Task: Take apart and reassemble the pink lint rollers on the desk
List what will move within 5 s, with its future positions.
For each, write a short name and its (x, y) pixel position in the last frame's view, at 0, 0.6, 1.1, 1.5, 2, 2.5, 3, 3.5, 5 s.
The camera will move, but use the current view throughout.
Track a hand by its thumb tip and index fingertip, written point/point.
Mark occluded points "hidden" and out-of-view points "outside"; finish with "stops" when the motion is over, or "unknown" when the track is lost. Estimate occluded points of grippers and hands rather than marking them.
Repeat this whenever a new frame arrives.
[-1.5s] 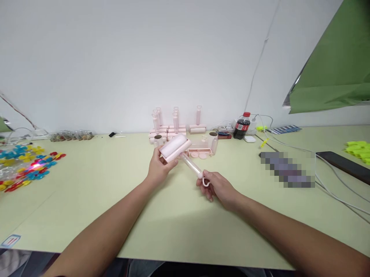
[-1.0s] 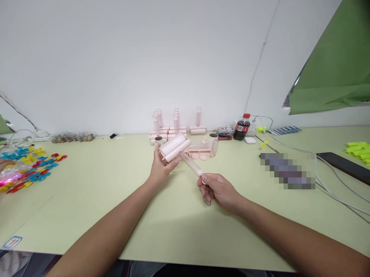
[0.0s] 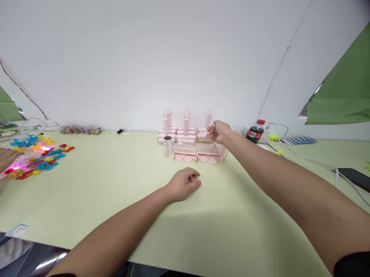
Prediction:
white adhesive paper roll: (168, 147) (168, 147) (168, 147) (168, 147) (168, 147) (168, 147) (168, 147) (169, 139) (217, 174)
round pink end cap: (188, 158) (188, 158) (188, 158) (188, 158) (188, 158) (188, 158) (188, 158) (188, 158) (195, 177)
right hand: (213, 124)/(210, 125) (209, 118)/(208, 119) (186, 135)/(179, 134) (173, 142)/(166, 140) (180, 141)/(175, 134) (184, 150)/(178, 134) (180, 139)/(175, 133) (173, 137)/(171, 138) (210, 179)/(211, 171)

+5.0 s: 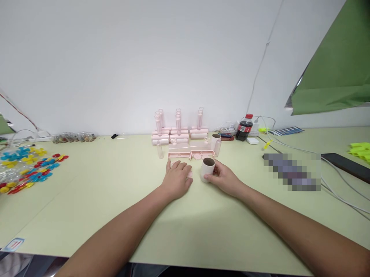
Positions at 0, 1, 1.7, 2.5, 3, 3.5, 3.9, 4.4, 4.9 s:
white adhesive paper roll: (208, 170) (203, 179) (202, 180) (203, 179) (203, 178) (207, 173) (207, 174) (204, 171) (205, 167)
round pink end cap: (190, 175) (197, 170) (201, 169) (202, 167) (203, 168) (208, 157) (213, 162) hidden hidden
round pink end cap: (172, 159) (172, 159) (172, 159) hidden hidden hidden (184, 177) (183, 177) (189, 168)
left hand: (191, 178)/(192, 173) (196, 173)/(195, 168) (202, 183)/(197, 158) (185, 171)/(185, 163) (181, 172)/(183, 169) (185, 173)/(183, 176) (189, 179)/(182, 178) (186, 180)/(179, 179) (190, 168)/(186, 170)
right hand: (204, 176)/(204, 168) (201, 186)/(195, 173) (200, 185)/(196, 174) (201, 184)/(198, 174) (201, 184)/(199, 174) (205, 173)/(207, 155) (207, 167)/(212, 162) (208, 166)/(209, 160) (211, 164)/(213, 164)

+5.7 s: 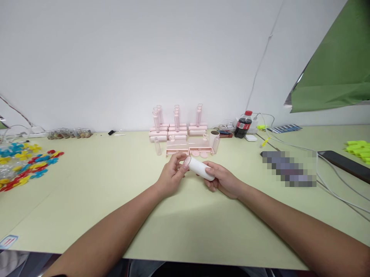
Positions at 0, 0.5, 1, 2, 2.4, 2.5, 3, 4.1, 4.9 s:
round pink end cap: (187, 162) (185, 169) (183, 175) (187, 164) (188, 161) (189, 160) (189, 160) (186, 175) (184, 178)
pink roller frame: (177, 152) (177, 152) (177, 152) (177, 152) (177, 152) (177, 152) (177, 152) (179, 163) (191, 161)
left hand: (188, 165)/(188, 156) (190, 169)/(188, 154) (187, 178)/(182, 176) (188, 166)/(187, 161) (189, 169)/(181, 149) (187, 167)/(174, 145) (172, 163)/(176, 150) (174, 164)/(172, 161) (186, 162)/(190, 162)

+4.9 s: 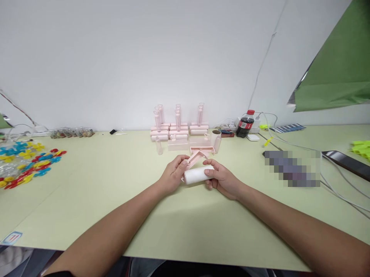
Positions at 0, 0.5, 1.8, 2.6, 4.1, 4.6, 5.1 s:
white adhesive paper roll: (198, 175) (200, 171) (208, 185) (202, 185) (195, 181) stops
round pink end cap: (185, 178) (187, 181) hidden hidden (190, 166) stops
pink roller frame: (193, 160) (192, 158) (198, 177) (196, 176) (187, 184) stops
left hand: (187, 162)/(191, 161) (190, 164)/(193, 155) (202, 185)/(200, 175) (199, 182)/(198, 173) (191, 159)/(195, 163) (198, 173)/(192, 161) (198, 171)/(194, 163)
right hand: (204, 170)/(206, 164) (210, 161)/(201, 165) (207, 177)/(193, 179) (201, 177)/(196, 183) (196, 175)/(195, 188) (191, 184)/(194, 186) (192, 184)/(195, 187)

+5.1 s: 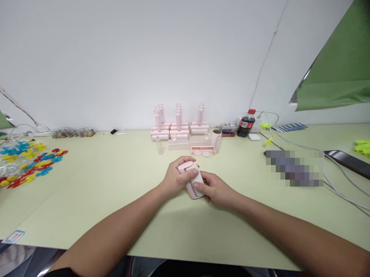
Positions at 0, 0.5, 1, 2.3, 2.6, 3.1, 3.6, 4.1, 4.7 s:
white adhesive paper roll: (197, 182) (198, 176) (201, 172) (211, 163) (208, 166) (208, 167) stops
pink roller frame: (188, 183) (189, 178) (192, 172) (203, 163) (200, 167) (200, 168) stops
clear roller handle: (160, 146) (160, 146) (159, 146) (190, 164) (187, 167) (186, 169) (186, 169) (185, 171) (185, 172)
left hand: (198, 170)/(194, 162) (180, 155)/(175, 148) (164, 148)/(151, 139) (191, 170)/(192, 161) (190, 172)/(192, 165) (190, 173)/(192, 166) (190, 173)/(193, 167) (189, 172)/(193, 160) (190, 180)/(190, 152)
right hand: (192, 184)/(196, 186) (195, 178)/(196, 183) (199, 171)/(197, 177) (210, 160)/(204, 166) (206, 163)/(203, 169) (206, 164)/(202, 170) (205, 165)/(202, 170) (206, 166)/(199, 169) (204, 168)/(198, 168)

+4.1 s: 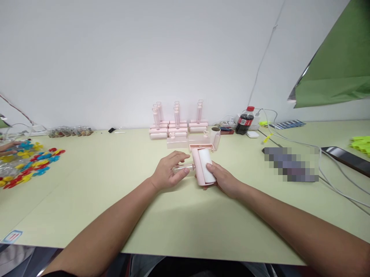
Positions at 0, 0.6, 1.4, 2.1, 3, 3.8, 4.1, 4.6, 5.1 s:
white adhesive paper roll: (207, 166) (207, 167) (229, 170) (250, 178) (248, 169) (245, 166) (246, 166) (253, 172) (250, 172)
pink roller frame: (198, 167) (198, 168) (217, 172) (235, 178) (234, 172) (233, 170) (234, 171) (239, 175) (237, 176)
clear roller handle: (184, 168) (183, 170) (201, 174) (212, 169) (211, 172) (211, 173) (211, 174) (215, 173) (213, 176)
small pink handle end loop: (172, 135) (172, 135) (182, 148) (196, 165) (194, 174) (194, 177) (194, 177) (197, 173) (196, 177)
left hand: (187, 170)/(192, 158) (188, 178)/(189, 149) (183, 141)/(181, 135) (193, 159)/(191, 162) (198, 179)/(194, 179) (199, 182)/(194, 183) (199, 182)/(194, 182) (202, 178)/(196, 179) (200, 182)/(194, 181)
right hand: (205, 163)/(198, 167) (202, 166)/(197, 166) (199, 174)/(193, 173) (208, 172)/(200, 164) (207, 172)/(199, 170) (206, 173)/(199, 172) (206, 172)/(199, 171) (206, 176)/(199, 170) (206, 174)/(199, 175)

